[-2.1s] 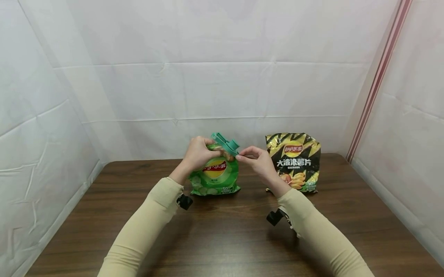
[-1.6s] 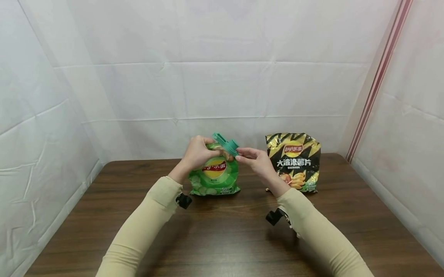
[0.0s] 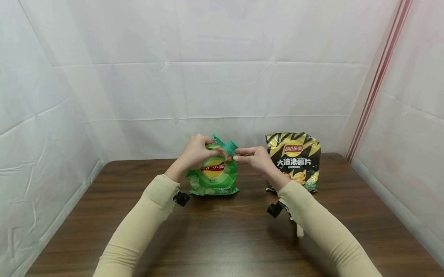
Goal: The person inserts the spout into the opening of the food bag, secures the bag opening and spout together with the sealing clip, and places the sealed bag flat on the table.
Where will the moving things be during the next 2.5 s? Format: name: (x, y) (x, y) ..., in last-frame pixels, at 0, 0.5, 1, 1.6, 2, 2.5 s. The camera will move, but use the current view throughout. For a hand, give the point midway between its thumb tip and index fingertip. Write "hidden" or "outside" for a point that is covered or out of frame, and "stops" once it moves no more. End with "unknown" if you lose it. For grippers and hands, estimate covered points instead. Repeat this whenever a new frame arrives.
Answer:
left hand: (213, 153) (213, 144) stops

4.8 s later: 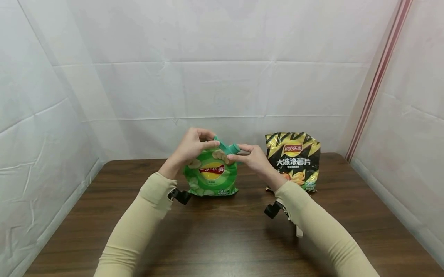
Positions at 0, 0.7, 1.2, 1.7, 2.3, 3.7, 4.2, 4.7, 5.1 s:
green Lay's chip bag: (212, 170) (212, 170) (213, 169) (212, 167) (212, 165) (204, 174) (202, 178) stops
teal sealing clip with spout: (229, 148) (230, 147) (230, 146) (231, 145) (232, 144) (223, 152) (222, 159) stops
left hand: (216, 143) (217, 139) (215, 138) (190, 141) (192, 154) (182, 165) (181, 166) stops
right hand: (224, 150) (225, 149) (225, 148) (226, 154) (225, 165) (220, 172) stops

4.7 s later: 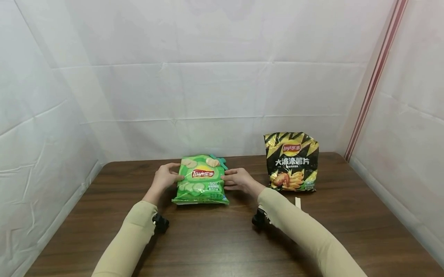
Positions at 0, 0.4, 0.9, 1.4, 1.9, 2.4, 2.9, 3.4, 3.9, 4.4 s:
cream sealing clip: (298, 203) (298, 203) (298, 203) (298, 203) (298, 203) (298, 203) (298, 203) (298, 203) (299, 217) (299, 219)
left hand: (180, 169) (180, 169) (178, 164) (188, 160) (204, 160) (221, 166) (234, 173) stops
right hand: (219, 173) (219, 172) (223, 168) (231, 164) (245, 164) (263, 167) (279, 177) (291, 189) (288, 196) (286, 199)

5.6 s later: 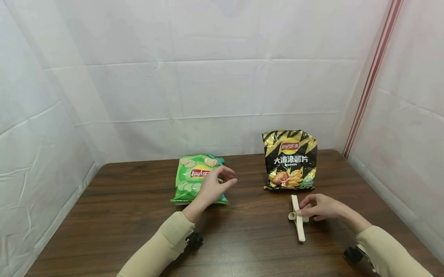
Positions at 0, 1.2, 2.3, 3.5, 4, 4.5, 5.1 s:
cream sealing clip: (298, 219) (304, 231) (308, 227) (271, 209) (264, 210) (260, 201) (253, 188)
cream capped spout: (302, 218) (305, 228) (307, 227) (273, 208) (264, 206) (260, 200) (256, 184)
left hand: (232, 175) (232, 177) (232, 178) (246, 181) (245, 185) (240, 182) (232, 174)
right hand: (291, 207) (286, 206) (284, 214) (252, 195) (243, 193) (245, 188) (251, 180)

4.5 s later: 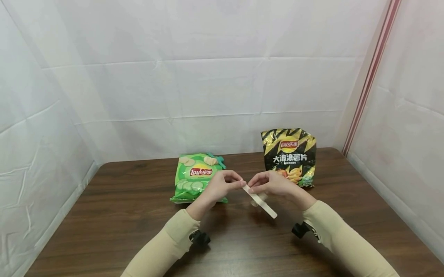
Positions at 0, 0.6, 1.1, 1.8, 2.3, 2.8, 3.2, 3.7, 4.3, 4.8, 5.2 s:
cream sealing clip: (259, 199) (252, 186) (251, 185) (250, 186) (250, 185) (250, 185) (249, 185) (252, 185) stops
cream capped spout: (259, 199) (255, 182) stops
left hand: (240, 180) (231, 173) (229, 173) (228, 176) (227, 177) (227, 177) (228, 175) (229, 175) (232, 179) stops
right hand: (244, 186) (250, 178) stops

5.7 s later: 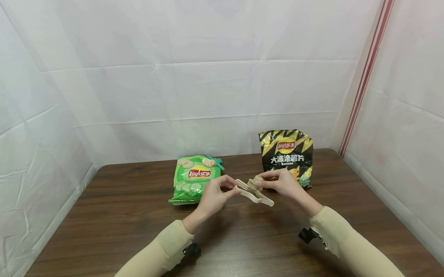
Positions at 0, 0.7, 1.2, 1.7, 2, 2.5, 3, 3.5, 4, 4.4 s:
cream sealing clip: (254, 194) (260, 200) (267, 203) (272, 206) stops
cream capped spout: (256, 184) (265, 183) (269, 183) (273, 183) (274, 183) (276, 183) (277, 181) (282, 181) (284, 180) (288, 177)
left hand: (234, 186) (241, 191) (244, 197) (247, 205) (248, 208) (248, 210) (247, 205) (248, 168) (253, 144) (257, 142)
right hand: (251, 178) (260, 177) (265, 177) (269, 177) (270, 177) (272, 176) (274, 175) (278, 174) (279, 173) (282, 172)

